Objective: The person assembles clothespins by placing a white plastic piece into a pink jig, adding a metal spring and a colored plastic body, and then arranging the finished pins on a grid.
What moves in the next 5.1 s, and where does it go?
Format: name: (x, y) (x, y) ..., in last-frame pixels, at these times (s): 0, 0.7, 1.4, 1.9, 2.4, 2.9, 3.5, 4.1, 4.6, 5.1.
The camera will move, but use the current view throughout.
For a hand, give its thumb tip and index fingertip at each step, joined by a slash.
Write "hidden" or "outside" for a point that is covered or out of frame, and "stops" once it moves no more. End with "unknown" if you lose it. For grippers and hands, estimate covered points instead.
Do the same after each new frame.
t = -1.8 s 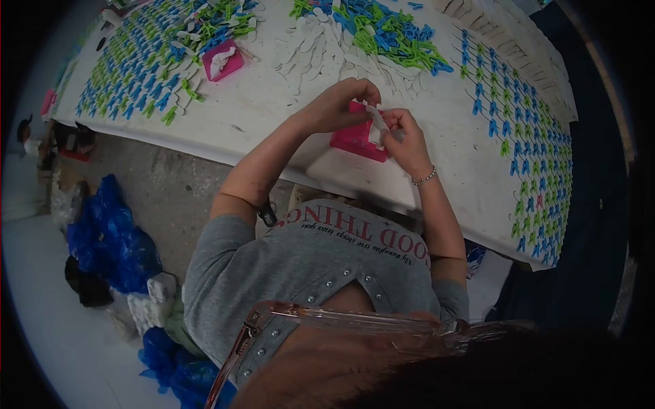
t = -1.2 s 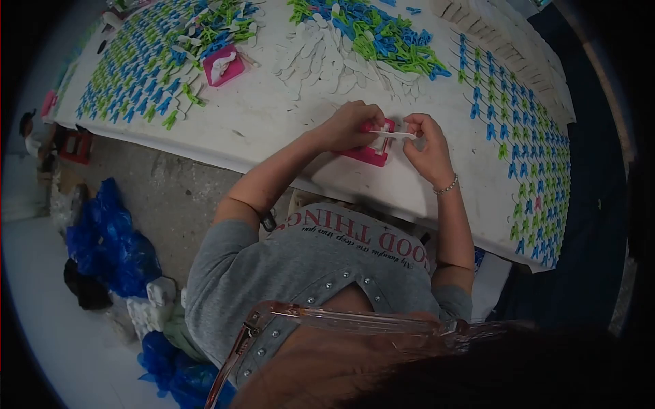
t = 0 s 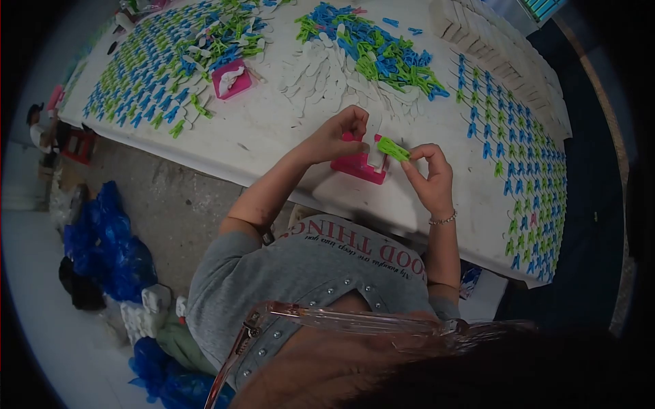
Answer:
white flat strip: (365, 141) (383, 153) (436, 158) (466, 168) (463, 148) (470, 111) (463, 110) (464, 109) (462, 108) (459, 113)
green clothespin: (392, 149) (393, 162) (436, 164) (464, 177) (460, 154) (467, 117) (462, 114) stops
left hand: (364, 150)/(365, 126) (370, 159)/(384, 128) (328, 119)/(328, 104) (328, 119)/(329, 106) (336, 118)/(333, 102) (411, 100)/(416, 86) (419, 95)/(425, 91) (339, 103)/(342, 85) (333, 115)/(330, 102) (334, 112)/(330, 101)
right hand: (404, 163)/(413, 155) (404, 168)/(405, 161) (433, 181)/(438, 177) (463, 194)/(468, 190) (458, 164)/(463, 162) (466, 122)/(466, 123) (460, 116)/(461, 116) (461, 114)/(461, 114) (460, 112)/(462, 114) (404, 129)/(410, 127)

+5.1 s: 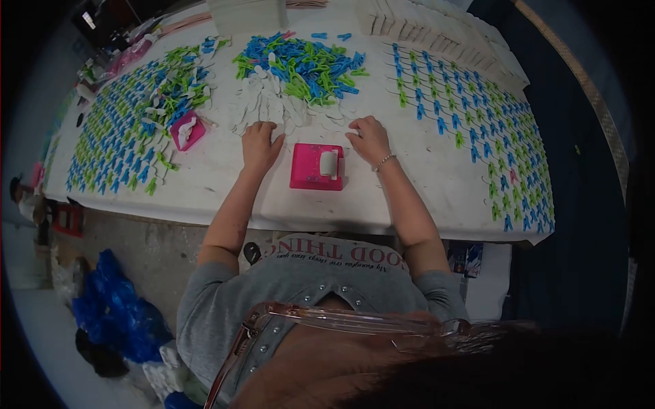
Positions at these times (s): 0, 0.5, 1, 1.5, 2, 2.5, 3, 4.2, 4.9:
white flat strip: (346, 128) (326, 128) (316, 154) (330, 159) (334, 148) (322, 156) (337, 157) (298, 143) (319, 150)
green clothespin: hidden hidden hidden hidden hidden hidden hidden (339, 116) (332, 156)
left hand: (281, 137)/(274, 128) (300, 130)/(299, 123) (299, 148)/(301, 142) (309, 161)/(309, 156) (323, 163)/(321, 158) (306, 160)/(310, 148) (321, 164)/(320, 153) (301, 158)/(292, 143) (316, 169)/(314, 149)
right hand: (350, 132)/(355, 128) (347, 140)/(348, 138) (329, 158)/(326, 153) (348, 165)/(344, 157) (334, 159)/(336, 140) (336, 164)/(332, 152) (352, 162)/(346, 147) (345, 125)/(350, 115) (345, 165)/(348, 156)

